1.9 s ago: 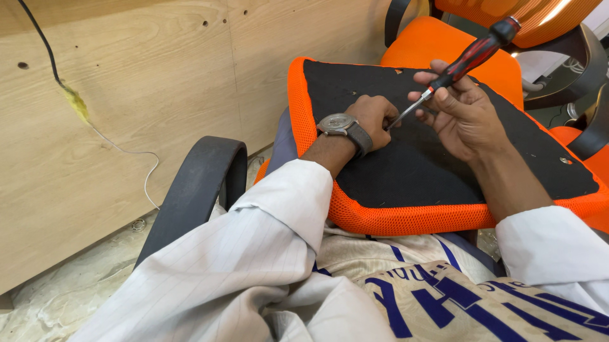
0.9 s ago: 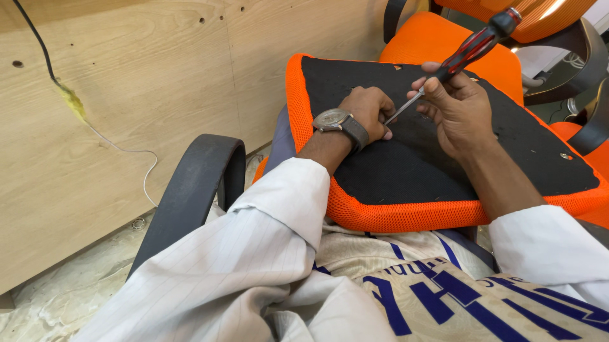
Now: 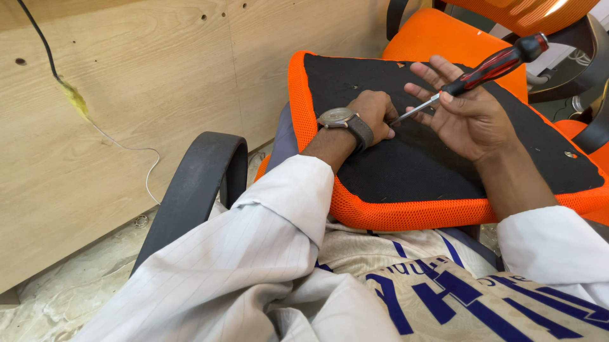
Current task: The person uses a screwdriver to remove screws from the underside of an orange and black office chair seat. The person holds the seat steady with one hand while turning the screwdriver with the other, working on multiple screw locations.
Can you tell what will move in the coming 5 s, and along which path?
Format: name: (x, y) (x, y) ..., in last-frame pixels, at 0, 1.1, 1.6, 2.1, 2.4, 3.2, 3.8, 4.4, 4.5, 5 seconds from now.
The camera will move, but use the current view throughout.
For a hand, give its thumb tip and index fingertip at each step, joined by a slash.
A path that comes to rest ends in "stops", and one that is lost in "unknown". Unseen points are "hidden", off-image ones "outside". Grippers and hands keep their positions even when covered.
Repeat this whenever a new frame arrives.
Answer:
red and black screwdriver: (468, 82) (454, 71) (451, 66) (415, 69) (358, 67) (316, 70) (284, 75) (290, 85) stops
orange chair seat with black underside: (435, 143) (434, 144) (433, 140) (400, 137) (385, 145) (341, 145) (325, 150) (321, 156) stops
left hand: (391, 137)/(398, 122) (389, 138)/(395, 120) (389, 138)/(391, 121) (356, 136)/(363, 120) (341, 148)/(342, 129) (300, 154)/(296, 141) (276, 154)/(283, 147) (277, 167)/(277, 153) (274, 166)/(276, 153) (270, 168)/(279, 157)
right hand: (443, 95)/(431, 58) (430, 84)/(433, 73) (430, 81)/(430, 68) (397, 76)/(386, 59) (344, 77)/(343, 69) (302, 85)/(307, 66) (284, 86)/(277, 81) (287, 91)/(273, 78) (293, 92)/(271, 78) (284, 103)/(275, 89)

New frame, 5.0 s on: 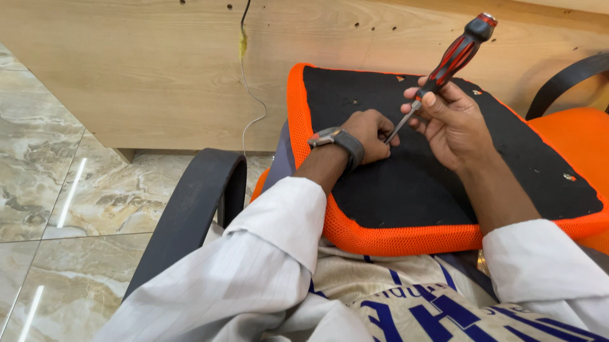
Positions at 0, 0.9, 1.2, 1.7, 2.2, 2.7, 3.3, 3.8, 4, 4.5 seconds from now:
red and black screwdriver: (439, 79) (436, 75) (432, 78) (426, 79) (431, 82) (425, 77) (439, 83) (442, 89) (441, 88) (433, 83)
left hand: (384, 149)/(395, 144) (386, 150)/(393, 139) (384, 151)/(392, 140) (378, 156)/(385, 141) (382, 154)/(385, 142) (382, 149)/(385, 138) (377, 145)/(387, 137) (379, 152)/(389, 131) (378, 150)/(387, 131) (379, 154)/(383, 138)
right hand: (428, 96)/(424, 82) (426, 88)/(420, 77) (434, 92)/(421, 73) (399, 99)/(397, 79) (412, 96)/(416, 77) (412, 94)/(408, 77) (429, 93)/(412, 84) (442, 87)/(417, 74) (426, 103)/(416, 75) (405, 100)/(406, 89)

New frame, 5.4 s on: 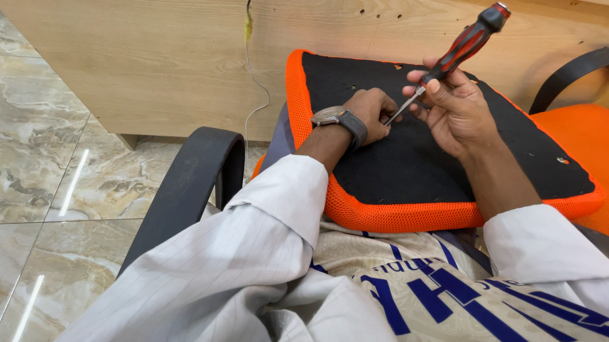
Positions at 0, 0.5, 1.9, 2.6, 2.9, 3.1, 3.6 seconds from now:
red and black screwdriver: (445, 66) (448, 71) (454, 77) (448, 72) (449, 73) (447, 74) (453, 72)
right hand: (432, 81)/(428, 64) (443, 81)/(441, 56) (427, 91)/(430, 78) (427, 88)/(432, 73) (444, 86)/(438, 65) (433, 85)/(434, 69) (444, 86)/(436, 72)

